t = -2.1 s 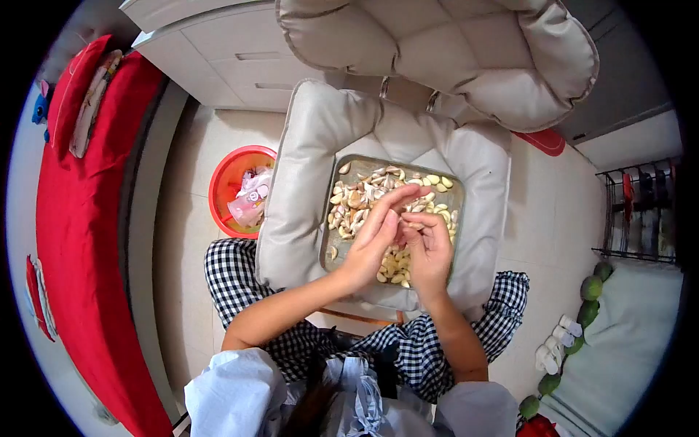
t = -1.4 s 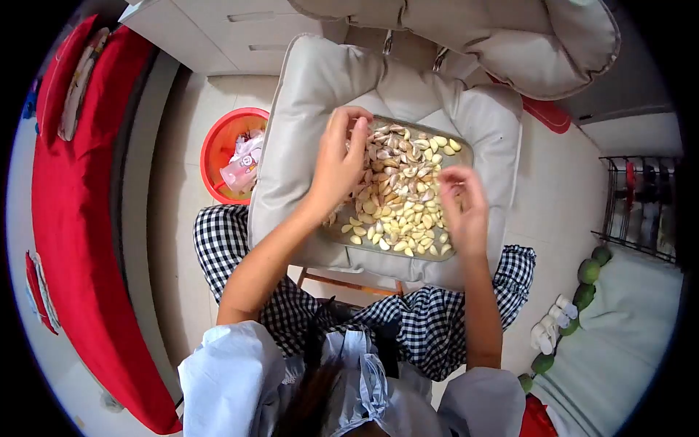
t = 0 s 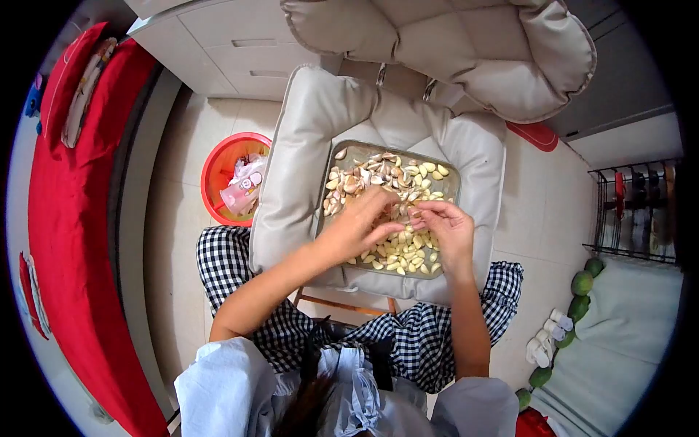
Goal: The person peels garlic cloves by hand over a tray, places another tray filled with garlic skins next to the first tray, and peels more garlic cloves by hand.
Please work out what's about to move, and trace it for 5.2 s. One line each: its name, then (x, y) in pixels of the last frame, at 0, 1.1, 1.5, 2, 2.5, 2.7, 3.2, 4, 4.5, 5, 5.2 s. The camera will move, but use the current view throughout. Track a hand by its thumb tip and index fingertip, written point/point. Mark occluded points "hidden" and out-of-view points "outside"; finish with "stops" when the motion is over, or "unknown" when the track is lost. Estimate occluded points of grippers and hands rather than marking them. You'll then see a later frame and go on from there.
garlic clove: (411, 211) (400, 208) (405, 214) (407, 221) (391, 195) (400, 211) (400, 215) (421, 227) (411, 213) stops
left hand: (401, 227)/(397, 205) (394, 208)/(399, 206) (398, 216)/(400, 210) (399, 229)/(399, 221) (386, 195)/(387, 196) (394, 210)/(396, 205) (398, 217)/(401, 220) (393, 217)/(391, 211) (406, 222)/(417, 203) (397, 217)/(401, 201) (396, 219)/(403, 203)
right hand: (424, 208)/(418, 202) (419, 206)/(421, 198) (410, 214)/(417, 207) (414, 221)/(420, 215) (402, 227)/(409, 222) (420, 218)/(421, 207) (408, 221)/(409, 212) (420, 226)/(426, 224) (417, 214)/(423, 214) (415, 211)/(420, 206) (418, 212)/(421, 205)

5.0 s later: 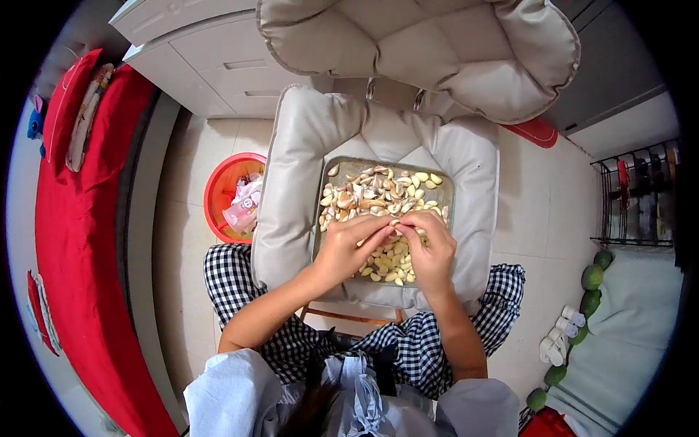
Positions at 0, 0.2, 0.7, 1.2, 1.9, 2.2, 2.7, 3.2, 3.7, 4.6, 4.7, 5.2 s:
garlic clove: (394, 223) (394, 223) (399, 221) (397, 208) (399, 220) (395, 220) (401, 228) (397, 234) (401, 237) (368, 233) (385, 232) (389, 236)
left hand: (386, 230)/(389, 214) (385, 231)/(391, 215) (386, 231)/(397, 218) (387, 210)/(403, 206) (393, 228)/(403, 215) (389, 227)/(396, 211) (390, 233)/(403, 217) (385, 236)/(400, 227) (392, 242)/(402, 227) (359, 232)/(373, 229) (372, 230)/(376, 220) (387, 241)/(381, 227)
right hand: (403, 222)/(407, 218) (406, 223)/(407, 217) (417, 227)/(409, 207) (422, 224)/(425, 219) (409, 223)/(413, 209) (404, 223)/(406, 210) (411, 223)/(417, 216) (416, 218)/(419, 204) (407, 244)/(411, 243) (414, 235)/(426, 232) (409, 223)/(415, 218) (393, 245)/(408, 234)

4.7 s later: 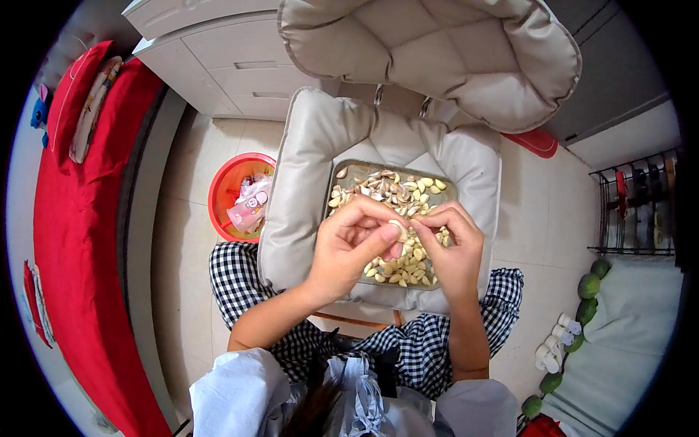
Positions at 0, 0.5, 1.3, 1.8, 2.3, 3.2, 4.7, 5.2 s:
garlic clove: (399, 229) (403, 232) (403, 219) (415, 240) (416, 243) (423, 237) (432, 262) (423, 265)
left hand: (389, 225)/(392, 217) (401, 237)/(396, 224) (405, 221)/(405, 213) (408, 240)/(403, 234) (405, 248)/(402, 245) (409, 248)/(412, 226) (410, 254)/(420, 231) (409, 270)/(413, 256)
right hand: (419, 223)/(426, 218) (406, 241)/(421, 230) (445, 251)/(455, 249) (429, 245)/(435, 229) (421, 248)/(424, 236) (424, 236)/(428, 221) (428, 264)/(440, 252) (427, 270)/(432, 251)

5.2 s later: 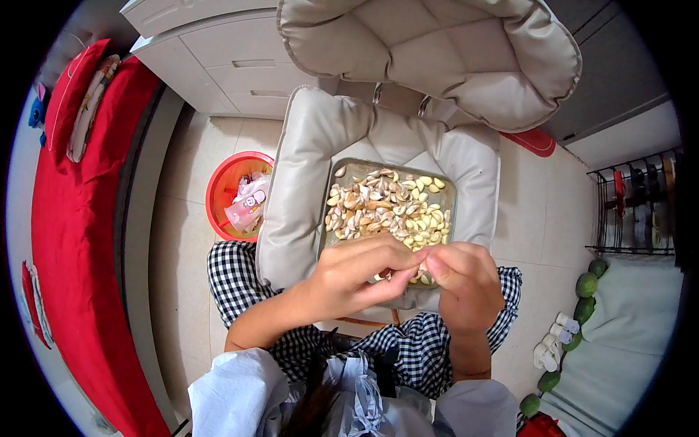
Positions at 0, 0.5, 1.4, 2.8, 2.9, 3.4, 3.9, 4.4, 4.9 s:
garlic clove: (424, 264) (424, 266) (414, 274) (422, 282) (421, 282) (441, 271) (419, 278) (417, 277) (427, 273)
left hand: (410, 269)/(414, 256) (412, 272)/(413, 257) (407, 265)/(403, 264) (405, 286)/(415, 268) (404, 284)/(413, 269) (398, 238)/(400, 230) (414, 291)/(415, 268) (411, 289)/(410, 270) (406, 271)/(410, 253)
right hand: (428, 269)/(433, 250) (426, 267)/(429, 252) (420, 275)/(417, 263) (421, 269)/(428, 271) (422, 271)/(429, 270) (432, 274)/(439, 259) (414, 280)/(426, 269) (414, 280)/(423, 271) (422, 277)/(430, 260)

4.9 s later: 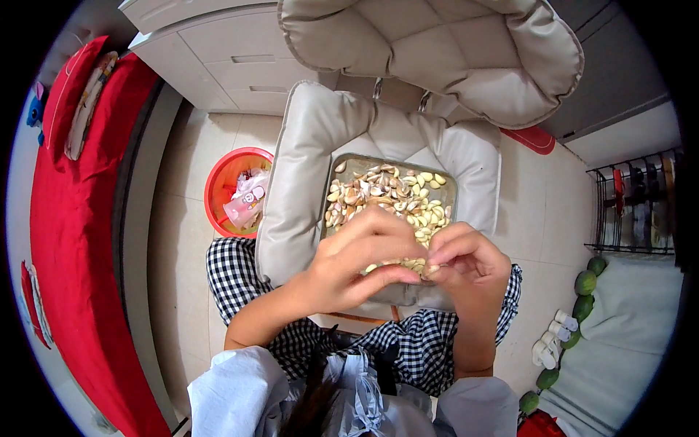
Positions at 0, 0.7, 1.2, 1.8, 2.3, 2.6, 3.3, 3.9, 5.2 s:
garlic clove: (431, 268) (434, 280) (436, 273) (427, 285) (425, 286) (421, 290) (416, 256) (451, 276) (431, 274)
left hand: (410, 266)/(415, 248) (421, 287)/(421, 264) (421, 287)/(423, 261) (413, 286)/(419, 271) (412, 294)/(411, 269) (408, 294)/(408, 276) (405, 256)/(404, 245) (394, 220)/(402, 210) (413, 279)/(422, 256)
right hand: (426, 272)/(435, 255) (423, 282)/(432, 262) (437, 271)/(437, 259) (416, 297)/(437, 274) (420, 294)/(438, 283) (414, 295)/(429, 286) (415, 261)/(420, 246) (451, 271)/(457, 254) (432, 279)/(443, 264)

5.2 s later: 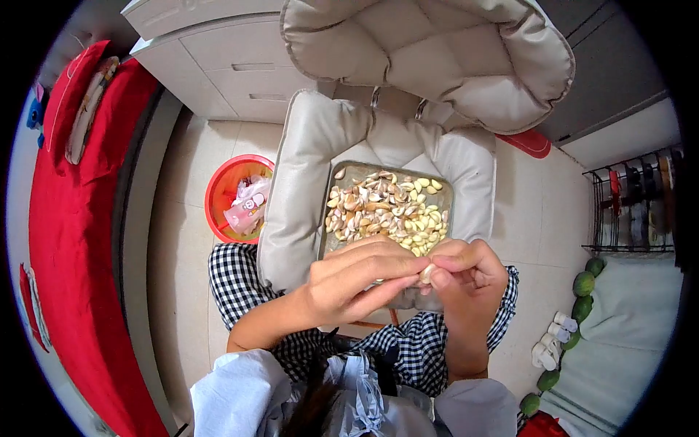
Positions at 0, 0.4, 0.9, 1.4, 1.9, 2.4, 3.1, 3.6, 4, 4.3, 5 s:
garlic clove: (428, 273) (430, 259) (422, 252) (422, 273) (432, 273) (425, 274) (428, 285) (417, 286) (410, 286) (409, 287) (408, 278)
left hand: (411, 279)/(419, 256) (413, 265)/(421, 251) (398, 266)/(409, 247) (390, 245)/(384, 233) (417, 276)/(420, 256) (400, 282)/(412, 262) (414, 289)/(426, 263) (416, 292)/(421, 281) (410, 290)/(412, 272) (392, 288)/(405, 269) (400, 281)/(401, 268)
right hand: (429, 278)/(439, 264) (428, 263)/(440, 256) (421, 256)/(431, 248) (420, 276)/(428, 262) (433, 277)/(444, 266) (425, 274)/(435, 264) (427, 290)/(440, 275) (407, 294)/(432, 282) (408, 291)/(426, 280) (413, 290)/(419, 280) (420, 277)/(419, 262)

